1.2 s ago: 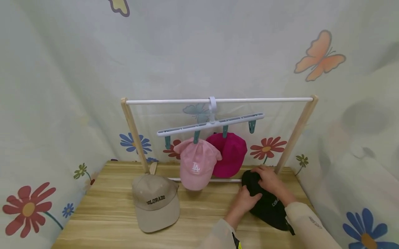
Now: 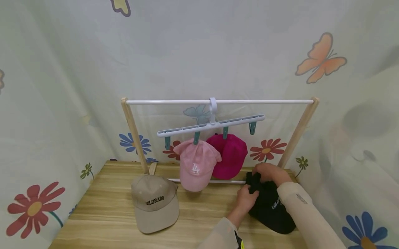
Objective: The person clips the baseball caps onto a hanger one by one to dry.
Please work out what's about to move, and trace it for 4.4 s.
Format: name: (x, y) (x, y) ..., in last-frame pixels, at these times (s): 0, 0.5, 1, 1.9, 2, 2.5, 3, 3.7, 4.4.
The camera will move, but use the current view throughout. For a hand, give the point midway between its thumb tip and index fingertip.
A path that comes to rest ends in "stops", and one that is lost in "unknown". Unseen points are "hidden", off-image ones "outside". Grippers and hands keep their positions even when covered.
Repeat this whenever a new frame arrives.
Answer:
black baseball cap: (270, 205) (272, 210) (271, 211) (270, 212) (270, 213) (267, 212) (266, 210) (262, 208) (258, 206)

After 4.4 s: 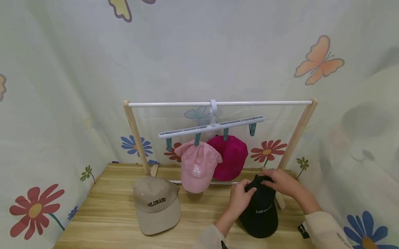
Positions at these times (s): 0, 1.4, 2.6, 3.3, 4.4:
black baseball cap: (259, 207) (253, 201) (252, 194) (252, 192) (251, 189)
left hand: (257, 185) (251, 179) (249, 170) (250, 167) (249, 165)
right hand: (261, 179) (258, 176) (259, 170) (261, 169) (259, 166)

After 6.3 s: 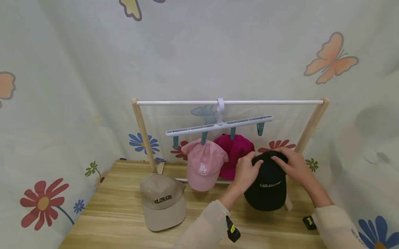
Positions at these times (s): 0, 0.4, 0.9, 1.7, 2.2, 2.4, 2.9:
black baseball cap: (267, 182) (268, 180) (272, 177) (273, 172) (272, 170) stops
left hand: (264, 156) (264, 155) (266, 152) (268, 147) (259, 131) (256, 126) (254, 119)
right hand: (273, 155) (273, 153) (276, 149) (278, 144) (282, 145) stops

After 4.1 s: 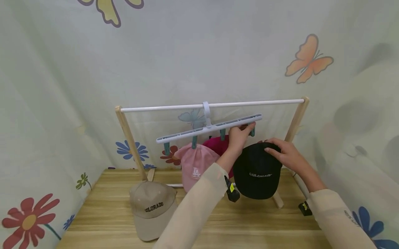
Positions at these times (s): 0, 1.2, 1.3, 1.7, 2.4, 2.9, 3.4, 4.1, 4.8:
black baseball cap: hidden (256, 179) (256, 179) (254, 178) (253, 176) (252, 176) (246, 176) (239, 180) (233, 186)

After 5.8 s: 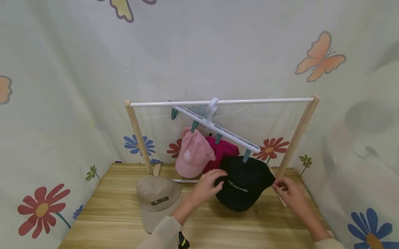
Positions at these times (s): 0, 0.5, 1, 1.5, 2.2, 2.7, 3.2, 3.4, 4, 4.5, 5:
black baseball cap: (243, 183) (245, 169) stops
left hand: (228, 177) (228, 185) (223, 190) (219, 197) (210, 201) (202, 202) (193, 204) (191, 204) (184, 203) (171, 200) (160, 195)
right hand: (274, 184) (265, 193) (254, 202) (249, 205) (237, 202) (229, 202) (221, 202) (218, 201) (204, 198) (197, 196) (190, 195)

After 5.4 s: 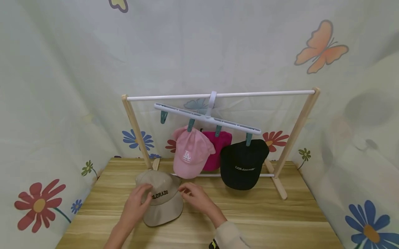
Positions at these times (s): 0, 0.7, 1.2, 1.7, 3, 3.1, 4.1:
left hand: (157, 188) (151, 183) (149, 179) (147, 177) (151, 172) stops
right hand: (184, 189) (173, 185) (169, 187) (164, 183) (166, 172) stops

